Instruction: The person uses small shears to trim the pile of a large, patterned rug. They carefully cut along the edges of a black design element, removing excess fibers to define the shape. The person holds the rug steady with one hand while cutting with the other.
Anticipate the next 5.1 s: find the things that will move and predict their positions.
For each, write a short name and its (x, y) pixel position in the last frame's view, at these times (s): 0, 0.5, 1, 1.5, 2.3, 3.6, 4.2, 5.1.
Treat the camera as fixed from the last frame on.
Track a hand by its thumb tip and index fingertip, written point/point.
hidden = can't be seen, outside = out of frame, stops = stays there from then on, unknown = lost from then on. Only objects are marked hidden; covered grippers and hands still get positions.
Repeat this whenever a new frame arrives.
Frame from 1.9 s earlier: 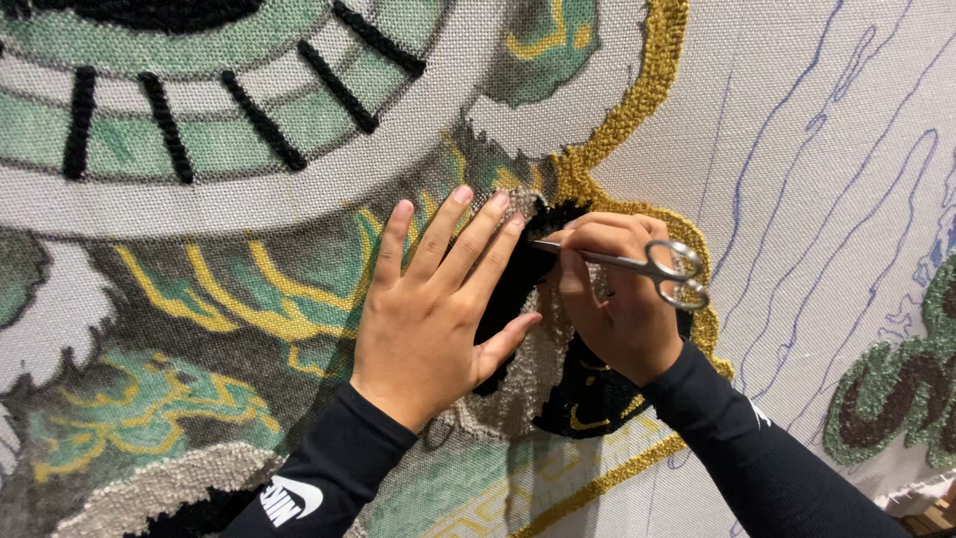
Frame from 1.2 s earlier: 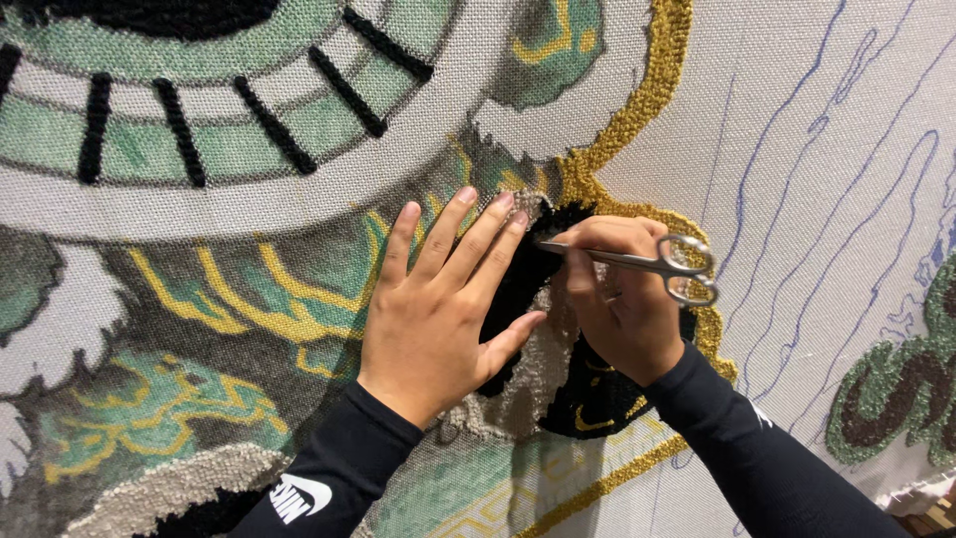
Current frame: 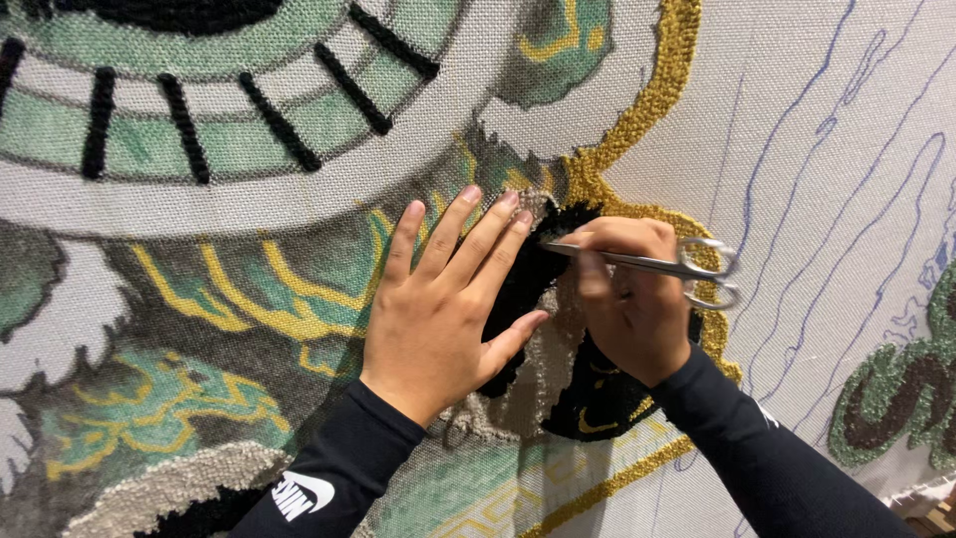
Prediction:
right hand: (586, 253)/(582, 242) (572, 254)/(573, 244) (575, 252)/(579, 241) (584, 255)/(584, 246) (587, 261)/(586, 246) (582, 271)/(588, 258) (581, 265)/(565, 253) (580, 264)/(579, 252)

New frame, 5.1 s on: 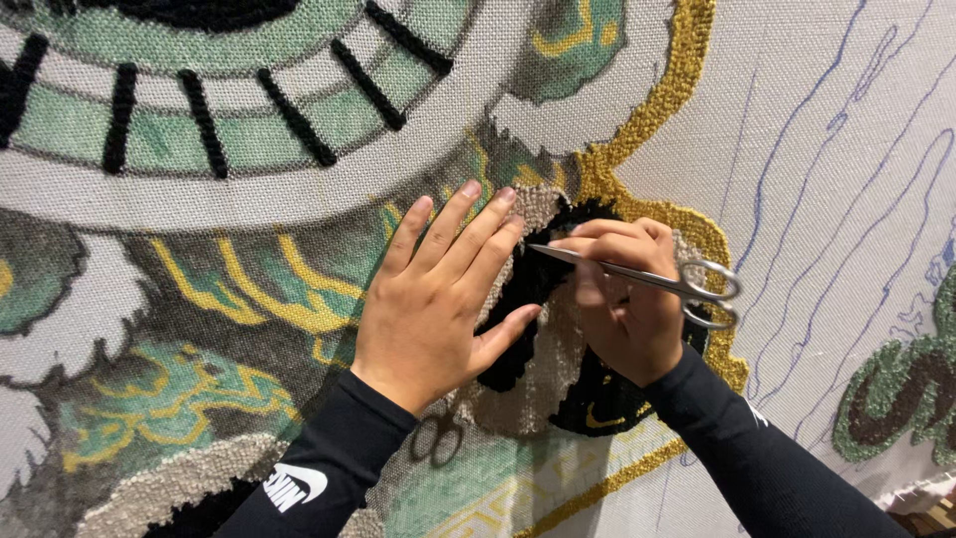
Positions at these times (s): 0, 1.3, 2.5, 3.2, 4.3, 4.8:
small silver scissors: (636, 275) (629, 270) (639, 268) (620, 265) stops
right hand: (581, 261)/(580, 250) (576, 257)/(581, 248) (588, 256)/(592, 247) (566, 255)/(570, 243) stops

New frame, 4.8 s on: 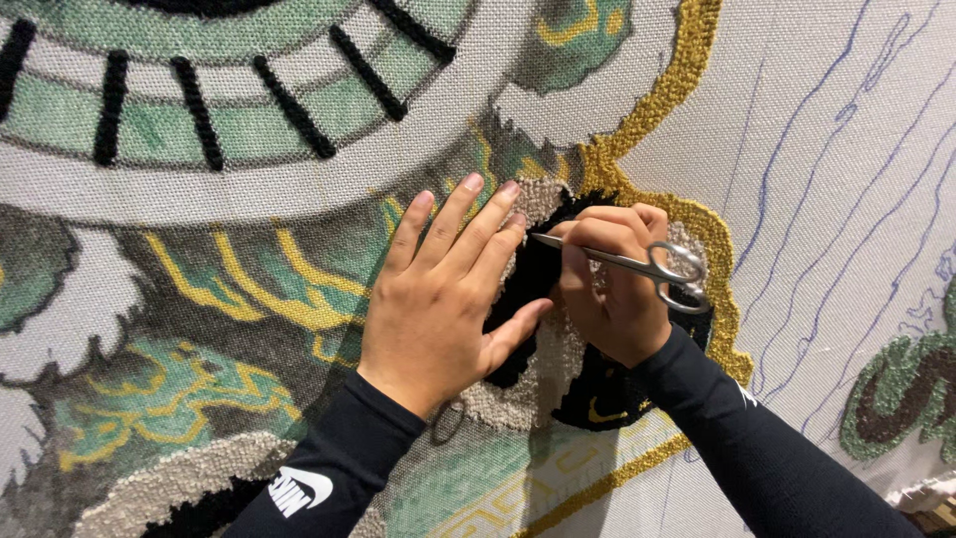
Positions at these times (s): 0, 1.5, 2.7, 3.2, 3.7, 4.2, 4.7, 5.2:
small silver scissors: (623, 263) (638, 266) (647, 262) (630, 259) (624, 265) (639, 262) (649, 264) (652, 264)
left hand: (543, 305)/(515, 220) (539, 304)/(513, 218) (544, 314)/(527, 230) (546, 325)/(528, 236) (539, 315)/(529, 215) (540, 310)/(525, 207) stops
right hand: (571, 248)/(572, 241) (585, 251)/(587, 242) (591, 246)/(597, 239) (578, 246)/(583, 239) (572, 252)/(576, 243) (585, 243)/(590, 236) (595, 248)/(598, 241) (599, 247)/(603, 238)

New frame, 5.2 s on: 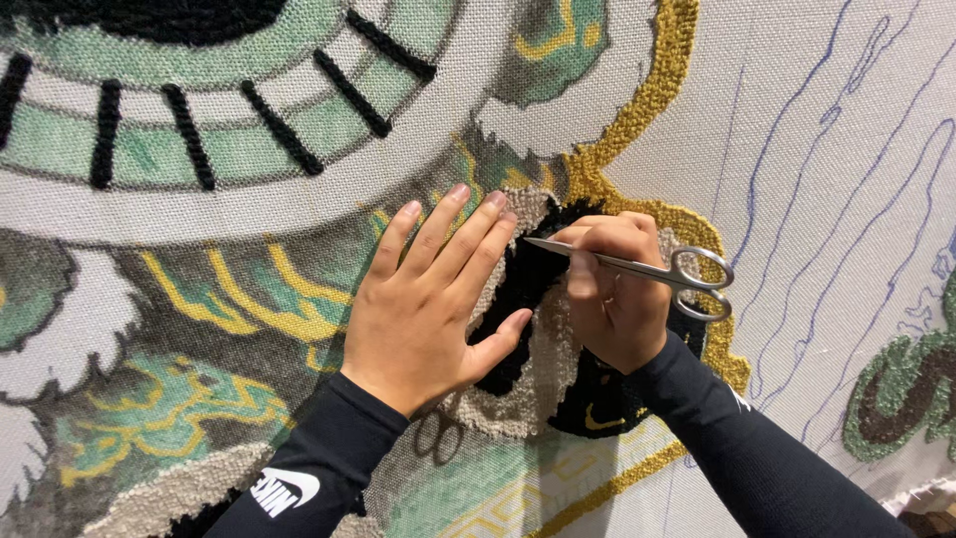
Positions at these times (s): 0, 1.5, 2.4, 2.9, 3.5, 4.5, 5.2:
small silver scissors: (630, 266) (616, 271) (618, 274) (683, 283) (696, 325) (739, 260) (683, 202)
left hand: (522, 311)/(506, 212) (525, 315)/(506, 214) (525, 316)/(506, 217) (526, 320)/(513, 220) (548, 336)/(519, 234) (560, 291)/(549, 209) (530, 272)/(525, 182)
right hand: (580, 251)/(581, 242) (565, 257)/(568, 248) (565, 259)/(569, 249) (628, 266)/(630, 255) (661, 321)/(655, 298) (711, 257)/(708, 239) (650, 200)/(646, 187)

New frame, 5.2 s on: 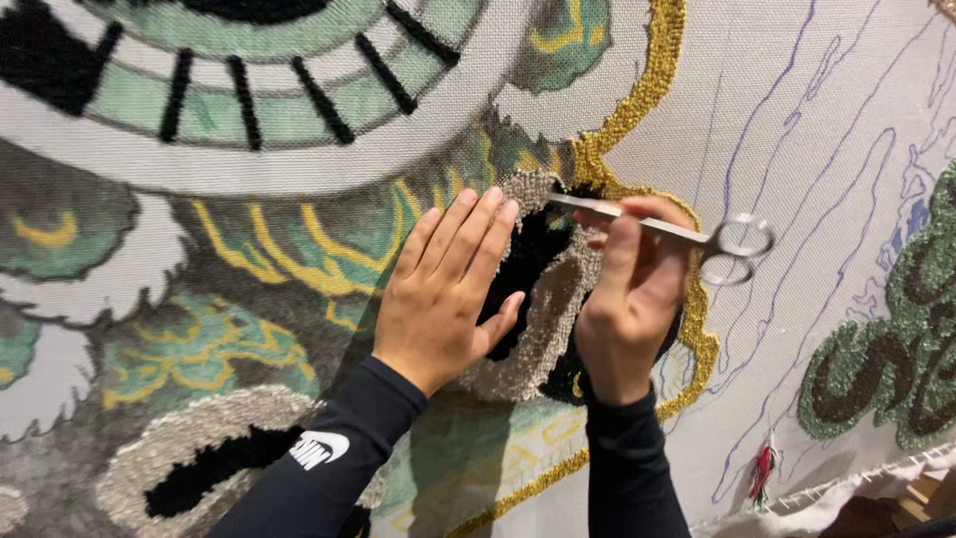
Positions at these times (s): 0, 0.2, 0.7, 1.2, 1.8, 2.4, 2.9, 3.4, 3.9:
small silver scissors: (662, 227) (664, 243) (705, 261) (716, 265) (698, 275) (653, 300) (615, 302) (623, 302) (596, 298)
left hand: (517, 290)/(510, 205) (502, 303)/(541, 262) (527, 329)/(570, 269) (546, 289)/(567, 244) (547, 310)/(561, 281) (521, 317)/(500, 250) stops
right hand: (629, 225)/(626, 211) (627, 235)/(631, 222) (657, 256)/(667, 247) (670, 259)/(676, 252) (650, 269)/(660, 251) (602, 290)/(617, 273) (568, 294)/(579, 276) (578, 290)/(591, 271) (554, 290)/(556, 275)

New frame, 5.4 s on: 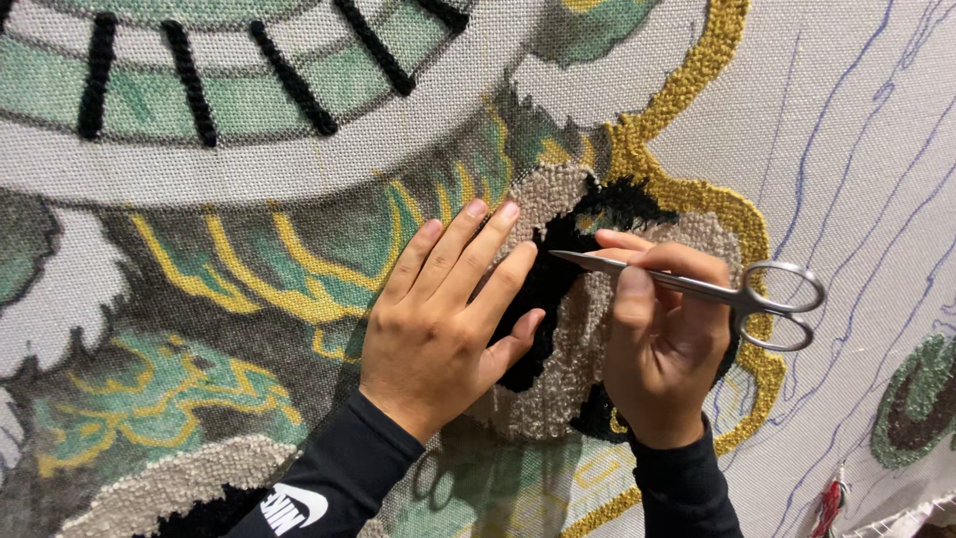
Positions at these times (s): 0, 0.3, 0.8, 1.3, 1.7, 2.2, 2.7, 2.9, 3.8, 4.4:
small silver scissors: (686, 284) (689, 281) (660, 276) (695, 285) (665, 282) (671, 289) (685, 286) (668, 289) (654, 286) (660, 279)
left hand: (535, 307)/(527, 243) (535, 308)/(539, 255) (537, 306)/(537, 254) (541, 312)/(542, 258) (539, 307)/(540, 254) (538, 308)/(539, 255) (536, 308)/(523, 248) (536, 309)/(523, 249) (533, 310)/(531, 252) (535, 306)/(533, 252)
right hand: (629, 271)/(638, 257) (637, 272)/(649, 253) (605, 268)/(613, 248) (640, 272)/(649, 254) (607, 270)/(614, 248) (613, 275)/(621, 254) (626, 271)/(638, 257) (615, 279)/(628, 256) (600, 279)/(608, 255) (606, 269)/(612, 247)

